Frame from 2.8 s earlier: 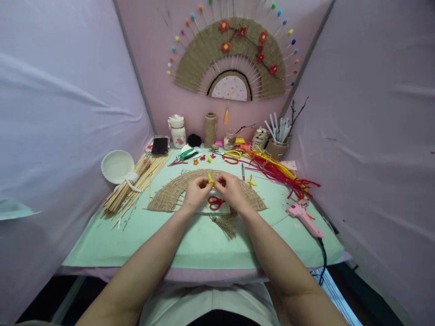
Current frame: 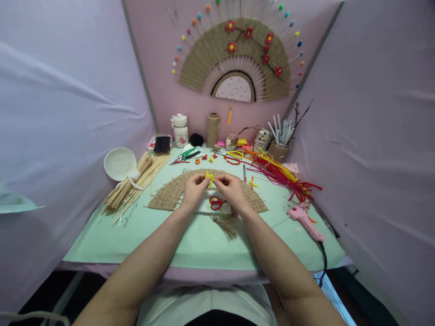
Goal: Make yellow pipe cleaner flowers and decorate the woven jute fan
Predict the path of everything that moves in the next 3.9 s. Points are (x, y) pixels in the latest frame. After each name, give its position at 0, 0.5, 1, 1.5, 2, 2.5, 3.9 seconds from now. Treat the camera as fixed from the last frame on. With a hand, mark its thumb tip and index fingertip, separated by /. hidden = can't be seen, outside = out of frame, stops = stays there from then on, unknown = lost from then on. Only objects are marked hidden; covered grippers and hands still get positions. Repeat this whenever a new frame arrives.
right hand: (215, 180)/(214, 182) (217, 177)/(215, 180) (219, 176)/(215, 178) (214, 182)/(211, 184) (216, 181)/(214, 183) (218, 182)/(217, 185) (224, 174)/(221, 176)

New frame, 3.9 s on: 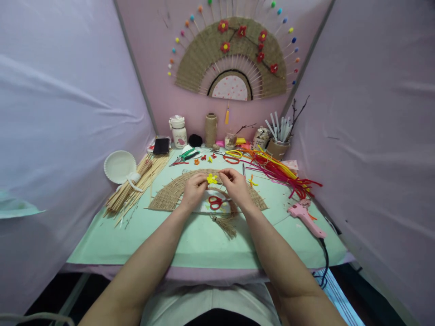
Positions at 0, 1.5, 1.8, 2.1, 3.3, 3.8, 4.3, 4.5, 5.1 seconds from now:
right hand: (222, 174)/(219, 175) (218, 177)/(217, 181) (220, 178)/(220, 183) (215, 177)/(214, 185) (213, 180)/(211, 181) (213, 180)/(210, 181) (213, 178)/(211, 185) (214, 179)/(215, 186) (218, 177)/(217, 180)

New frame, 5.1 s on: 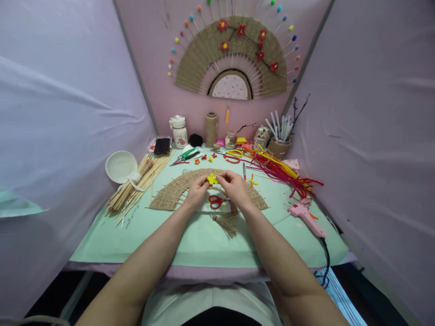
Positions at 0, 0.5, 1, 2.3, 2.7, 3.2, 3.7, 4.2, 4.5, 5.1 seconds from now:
yellow pipe cleaner flower: (212, 179) (215, 185) (214, 188) (209, 175) stops
left hand: (211, 181)/(214, 184) (216, 185)/(217, 189) (215, 190)/(217, 189) (209, 176)/(210, 178) stops
right hand: (218, 177)/(217, 180) (217, 179)/(219, 183) (217, 186)/(216, 185) (214, 177)/(214, 182) (215, 179)/(211, 180) (213, 178)/(212, 177) (215, 179)/(210, 180) (214, 179)/(211, 178) (214, 179)/(211, 178) (217, 177)/(214, 171)

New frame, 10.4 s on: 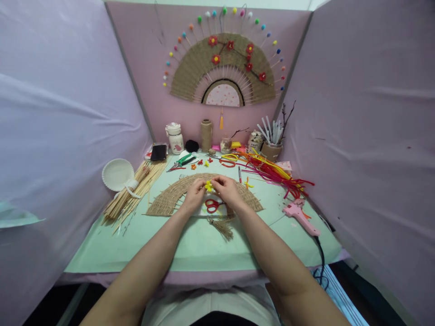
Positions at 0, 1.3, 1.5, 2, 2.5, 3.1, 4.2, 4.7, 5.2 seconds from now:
yellow pipe cleaner flower: (209, 186) (206, 180) stops

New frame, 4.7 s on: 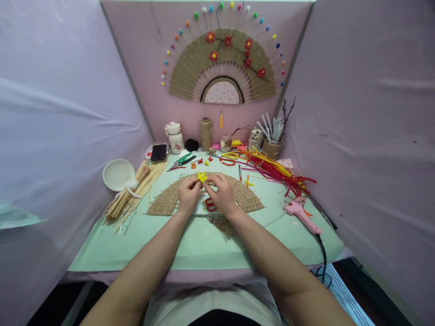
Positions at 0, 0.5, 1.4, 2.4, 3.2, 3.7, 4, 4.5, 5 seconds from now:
yellow pipe cleaner flower: (203, 177) (205, 178) (204, 179) (206, 182) (205, 182) (207, 184) (209, 186) stops
left hand: (200, 181)/(203, 181) (203, 184)/(207, 186) (207, 182)/(207, 183) (207, 185)/(209, 185) (209, 185)/(210, 186) (208, 187)/(211, 188) (210, 189)/(211, 191) stops
right hand: (206, 184)/(205, 182) (207, 183)/(205, 185) (207, 183)/(204, 183) (210, 182)/(209, 181) (211, 182)/(209, 181) (210, 182)/(213, 188) (212, 179)/(212, 183) (210, 183)/(210, 184) (213, 182)/(215, 187)

